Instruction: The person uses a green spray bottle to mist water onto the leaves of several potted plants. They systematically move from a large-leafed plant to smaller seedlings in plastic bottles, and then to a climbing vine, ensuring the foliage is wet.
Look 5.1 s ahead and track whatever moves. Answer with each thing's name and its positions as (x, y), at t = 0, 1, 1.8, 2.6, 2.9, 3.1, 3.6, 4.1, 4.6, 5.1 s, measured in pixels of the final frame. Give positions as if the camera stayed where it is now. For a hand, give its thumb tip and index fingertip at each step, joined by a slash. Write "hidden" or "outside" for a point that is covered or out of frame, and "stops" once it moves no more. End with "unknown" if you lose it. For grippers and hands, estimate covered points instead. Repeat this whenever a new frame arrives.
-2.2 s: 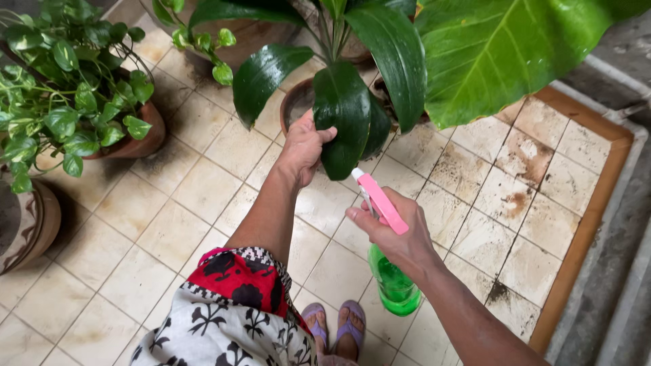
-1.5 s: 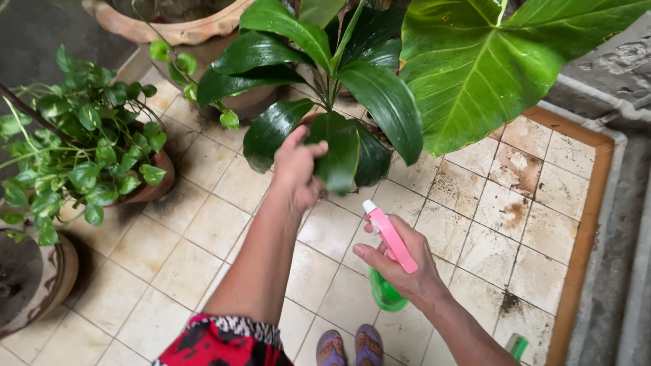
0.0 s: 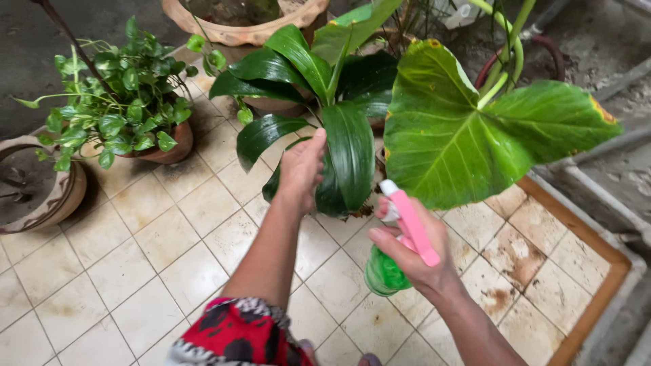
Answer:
green spray bottle with pink trigger head: (393, 258) (393, 258) (387, 253) (427, 264) (424, 266) (430, 277) (435, 287) (415, 264) (409, 248) (409, 247)
left hand: (322, 133)/(326, 146) (323, 152)/(329, 147) (333, 178)/(332, 164) (347, 191)/(339, 170) (343, 198)/(346, 183) (341, 194)/(341, 175) (359, 200)/(358, 189) (293, 144)/(317, 127) (322, 156)/(308, 157) (354, 180)/(339, 166)
right hand: (375, 236)/(382, 205) (375, 217)/(383, 219) (366, 212)/(374, 219) (397, 229)/(393, 217) (399, 238)/(401, 235) (401, 247)/(404, 246) (406, 266)/(405, 254) (395, 228)/(395, 220) (368, 201)/(378, 209) (379, 211)/(382, 209)

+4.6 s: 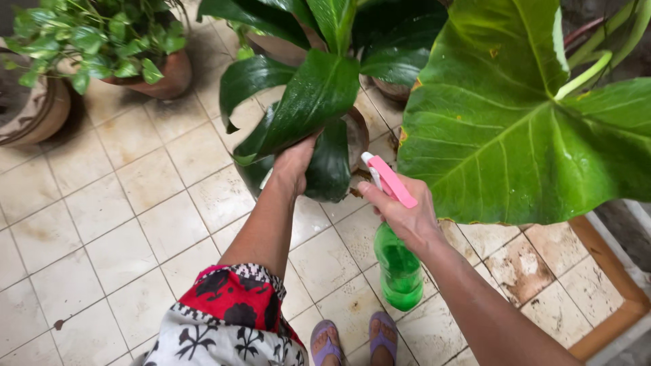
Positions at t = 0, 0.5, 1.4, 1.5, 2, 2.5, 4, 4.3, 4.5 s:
green spray bottle with pink trigger head: (397, 249) (397, 249) (395, 311) (392, 300) (373, 260) (381, 246) (496, 224) (504, 217) (498, 209)
left hand: (322, 121)/(308, 119) (354, 157)/(341, 137) (351, 177)/(356, 173) (352, 175)/(358, 172) (313, 96)/(324, 89) (272, 61)/(284, 56) (404, 109)/(392, 112) (403, 123)/(397, 121) (391, 112)/(396, 121)
right hand: (363, 187)/(373, 197) (372, 200)/(377, 198) (373, 275)/(380, 257) (374, 258)/(378, 260) (353, 214)/(363, 212) (377, 179)/(380, 189) (488, 161)/(475, 143) (467, 176)/(473, 149) (459, 181)/(457, 144)

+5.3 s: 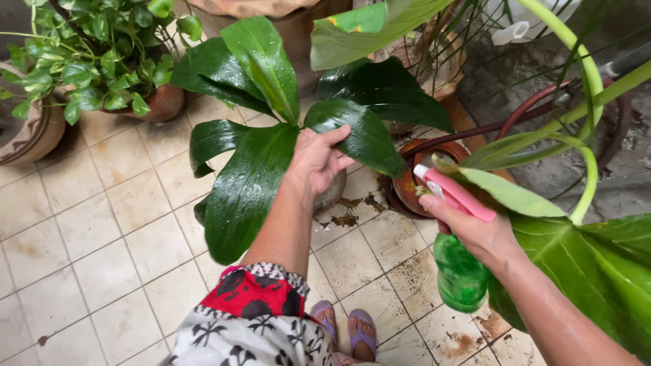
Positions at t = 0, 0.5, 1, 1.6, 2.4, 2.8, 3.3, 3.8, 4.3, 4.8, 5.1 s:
green spray bottle with pink trigger head: (459, 259) (463, 259) (452, 251) (449, 245) (489, 231) (499, 227) (489, 212) (474, 227) (433, 217) (421, 234) (405, 268)
left hand: (347, 127)/(346, 117) (339, 120)/(341, 113) (374, 148)/(372, 152) (377, 117)/(380, 126) (386, 119)/(376, 111) (383, 126)/(378, 118) (377, 91)/(368, 91) (407, 131)/(377, 124) (374, 106)/(355, 95) (399, 123)/(393, 106) (355, 193)/(353, 180)
right hand: (425, 201)/(433, 185) (437, 220)/(442, 202) (428, 219)/(429, 194) (423, 190)/(423, 185) (467, 181)/(466, 172) (470, 185)/(471, 170) (457, 181)/(458, 150) (431, 169)/(437, 154) (411, 183)/(420, 155) (416, 183)/(422, 167) (384, 223)/(386, 214)

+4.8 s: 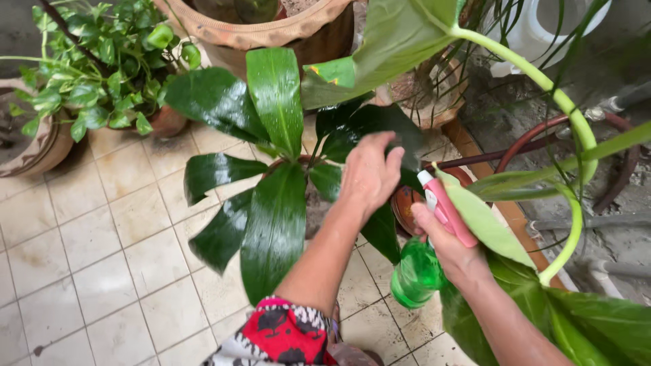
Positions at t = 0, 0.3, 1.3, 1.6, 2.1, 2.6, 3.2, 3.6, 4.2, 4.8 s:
green spray bottle with pink trigger head: (420, 260) (403, 296) (372, 265) (360, 271) (366, 276) (357, 260) (370, 283) (370, 281) (365, 270) (403, 319)
left hand: (398, 148)/(391, 131) (353, 216)/(352, 202) (314, 200)/(300, 182) (322, 208)/(314, 193) (355, 269)/(343, 226) (377, 271)/(353, 239) (388, 284)/(359, 251) (386, 283)/(362, 255) (386, 274)/(356, 243) (441, 337)/(389, 268)
right hand: (415, 208)/(421, 191) (382, 249)/(384, 239) (343, 217)/(354, 225) (329, 212)/(336, 219) (340, 208)/(344, 211) (331, 209)/(341, 181) (335, 215)/(358, 177) (343, 217)/(350, 191) (334, 210)/(337, 171) (358, 228)/(369, 179)

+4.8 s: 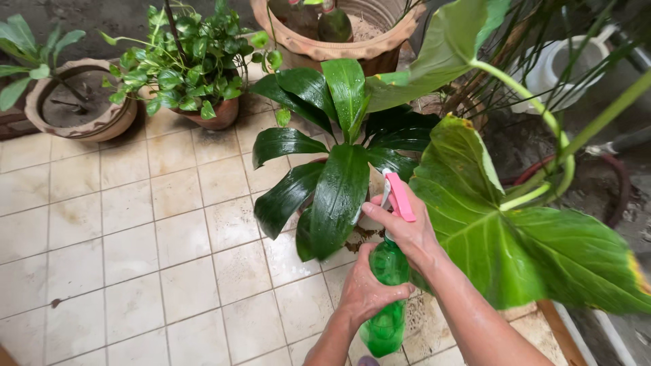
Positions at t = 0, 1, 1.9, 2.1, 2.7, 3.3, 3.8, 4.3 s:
green spray bottle with pink trigger head: (388, 277) (395, 330) (348, 174) (293, 129) (227, 59) (255, 7) (248, 62) (250, 60)
left hand: (411, 290)/(383, 249) (439, 348)/(392, 265) (388, 177)/(344, 126) (325, 138)/(294, 98) (242, 73)/(251, 47) (270, 29)/(306, 20) (315, 40)/(320, 40) (329, 39)/(332, 43)
right hand: (367, 208)/(378, 182) (386, 175)/(392, 191) (311, 9)/(331, 2) outside/(292, 7) outside outside (276, 30)/(290, 39) (282, 35)/(301, 45)

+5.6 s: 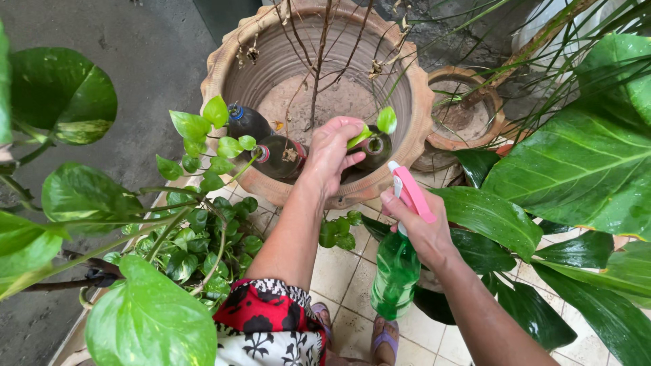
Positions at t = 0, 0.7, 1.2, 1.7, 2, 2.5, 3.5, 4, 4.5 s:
green spray bottle with pink trigger head: (396, 262) (392, 257) (381, 274) (376, 255) (381, 258) (371, 257) (367, 248) (366, 252) (362, 254)
trailing pothos cutting: (338, 229) (338, 229) (338, 229) (326, 217) (315, 236) (301, 234) (298, 225) (299, 228) (306, 225)
left hand: (357, 125)/(362, 122) (371, 134)/(358, 116) (295, 179)/(295, 176) (318, 143)/(318, 148) (312, 151)/(314, 157) (312, 160)/(314, 167) (299, 181)/(297, 186) (318, 156)/(312, 149) (330, 178)/(320, 161)
right hand: (387, 195)/(386, 192) (384, 194)/(385, 194) (347, 223)/(352, 228) (352, 194)/(356, 194) (340, 197)/(346, 189) (334, 191)/(342, 197) (333, 197)/(343, 194) (336, 199)/(343, 198) (340, 200)/(342, 197)

